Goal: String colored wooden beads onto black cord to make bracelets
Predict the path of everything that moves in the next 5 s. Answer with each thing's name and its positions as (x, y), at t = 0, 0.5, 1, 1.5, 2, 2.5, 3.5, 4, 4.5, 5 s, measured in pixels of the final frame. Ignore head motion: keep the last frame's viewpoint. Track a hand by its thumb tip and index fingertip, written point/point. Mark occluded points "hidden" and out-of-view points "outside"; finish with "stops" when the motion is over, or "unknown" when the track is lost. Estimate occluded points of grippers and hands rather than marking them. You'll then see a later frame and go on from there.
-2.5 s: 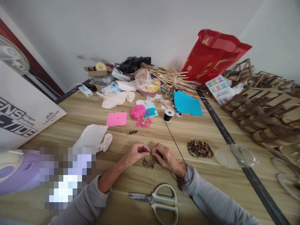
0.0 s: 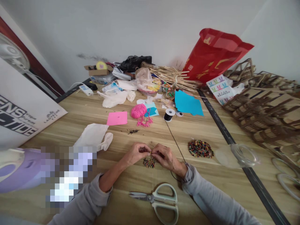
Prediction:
black cord: (178, 147) (178, 147) (178, 147) (178, 148) (178, 147) (178, 147) (181, 152) (171, 157) (164, 156) (161, 154)
left hand: (151, 155)/(151, 154) (150, 155)/(151, 153) (151, 154)/(151, 154) (151, 154)/(151, 154) (151, 153)/(150, 154) (152, 154)/(151, 154) (163, 160)/(162, 164) (196, 184)/(193, 183) (206, 209)/(212, 213) (186, 177)/(187, 178)
right hand: (153, 155)/(153, 156) (152, 156)/(154, 156) (152, 156)/(154, 156) (152, 156)/(153, 155) (156, 154)/(154, 153) (153, 155)/(153, 155) (156, 146)/(156, 147) (157, 135)/(157, 136) (153, 127)/(155, 129) (162, 126)/(163, 128)

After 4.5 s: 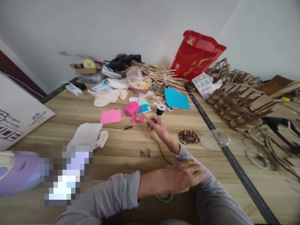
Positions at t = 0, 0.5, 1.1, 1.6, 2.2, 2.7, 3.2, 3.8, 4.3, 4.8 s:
black cord: (158, 145) (156, 142) (160, 147) (173, 158) (173, 141) stops
left hand: (194, 181)/(198, 183) (178, 159)/(179, 161) (175, 168)/(178, 171) (148, 156)/(152, 147) (140, 156)/(145, 149) (143, 154)/(147, 149) (143, 151)/(147, 150) (148, 144)/(148, 146) stops
right hand: (147, 121)/(148, 122) (155, 118)/(156, 120) (158, 124)/(159, 126) (164, 143)/(164, 143) (152, 151)/(152, 154) (150, 158)/(150, 160) (150, 152)/(150, 154) (150, 145)/(150, 146) (150, 145)/(150, 147) (152, 143)/(152, 146)

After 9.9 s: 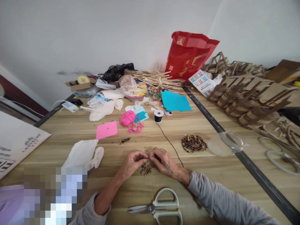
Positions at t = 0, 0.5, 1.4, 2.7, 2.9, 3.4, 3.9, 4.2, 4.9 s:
right hand: (151, 158)/(152, 161) (151, 158)/(152, 161) (151, 159)/(152, 162) (153, 159)/(153, 158) (152, 160)/(152, 160) (151, 161)/(150, 160) (157, 157)/(153, 155) (152, 161)/(149, 156) (150, 158)/(150, 161)

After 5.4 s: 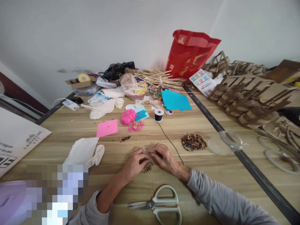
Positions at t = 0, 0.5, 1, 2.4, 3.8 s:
left hand: (148, 160)/(150, 161) (146, 155)/(147, 156) (147, 157)/(148, 154) (149, 158)/(149, 157) (148, 158)/(148, 157)

